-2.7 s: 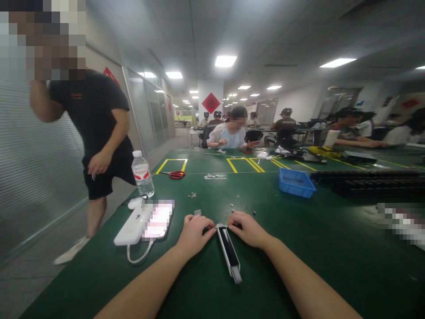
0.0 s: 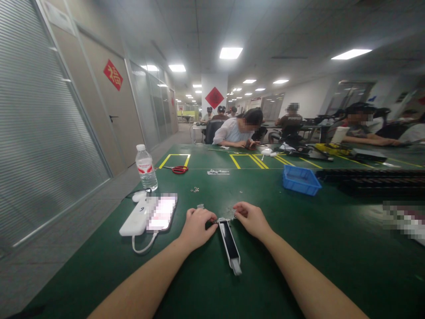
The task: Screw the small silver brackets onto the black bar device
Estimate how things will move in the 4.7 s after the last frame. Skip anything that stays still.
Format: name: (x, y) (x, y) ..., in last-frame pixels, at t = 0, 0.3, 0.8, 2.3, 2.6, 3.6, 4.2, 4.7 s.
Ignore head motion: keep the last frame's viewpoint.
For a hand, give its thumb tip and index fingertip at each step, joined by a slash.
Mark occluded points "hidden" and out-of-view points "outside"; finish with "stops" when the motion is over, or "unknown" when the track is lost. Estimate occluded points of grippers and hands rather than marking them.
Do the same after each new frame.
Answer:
right hand: (236, 213)/(233, 210) (233, 215)/(231, 212) (231, 217)/(231, 212) (230, 221)/(228, 214) (230, 221)/(227, 215) (233, 215)/(229, 211) (238, 204)/(239, 199) (237, 199)/(238, 190)

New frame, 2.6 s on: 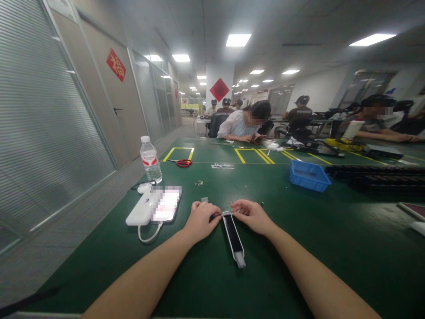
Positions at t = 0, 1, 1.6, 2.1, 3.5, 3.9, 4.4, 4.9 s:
right hand: (234, 214)/(231, 209) (237, 209)/(233, 205) (242, 198)/(243, 193) (242, 193)/(242, 185) (243, 205)/(243, 202) (243, 208)/(243, 202) (243, 204)/(242, 200) (243, 206)/(243, 204)

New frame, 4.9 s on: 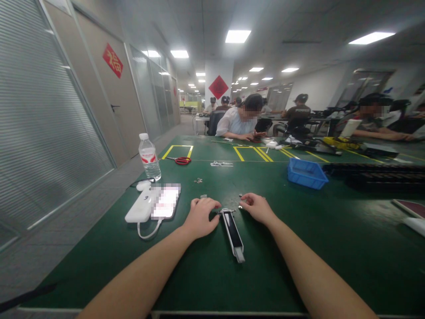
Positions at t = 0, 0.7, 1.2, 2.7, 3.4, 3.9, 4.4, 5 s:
right hand: (241, 203)/(242, 201) (240, 207)/(241, 208) (240, 206)/(240, 208) (223, 211)/(227, 204) (241, 212)/(235, 210) (234, 212)/(234, 215) stops

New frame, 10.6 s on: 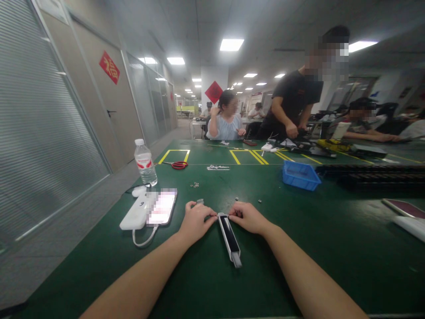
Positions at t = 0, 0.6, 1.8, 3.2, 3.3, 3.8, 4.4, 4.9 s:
left hand: (216, 217)/(216, 217) (216, 217)/(216, 218) (215, 219)/(216, 217) (199, 211)/(203, 201) (200, 212)/(203, 202) (202, 210)/(204, 206) (203, 212)/(205, 212) (199, 210)/(204, 199)

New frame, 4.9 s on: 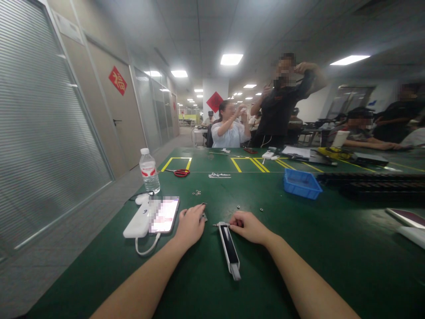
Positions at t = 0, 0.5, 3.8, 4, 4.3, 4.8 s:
small silver bracket: hidden hidden (232, 202) (232, 202) (227, 208) (215, 218)
right hand: (231, 227)/(232, 229) (231, 227)/(231, 229) (236, 205)/(236, 207) (235, 206)/(234, 207) (230, 211)/(231, 213) (225, 225)/(222, 222)

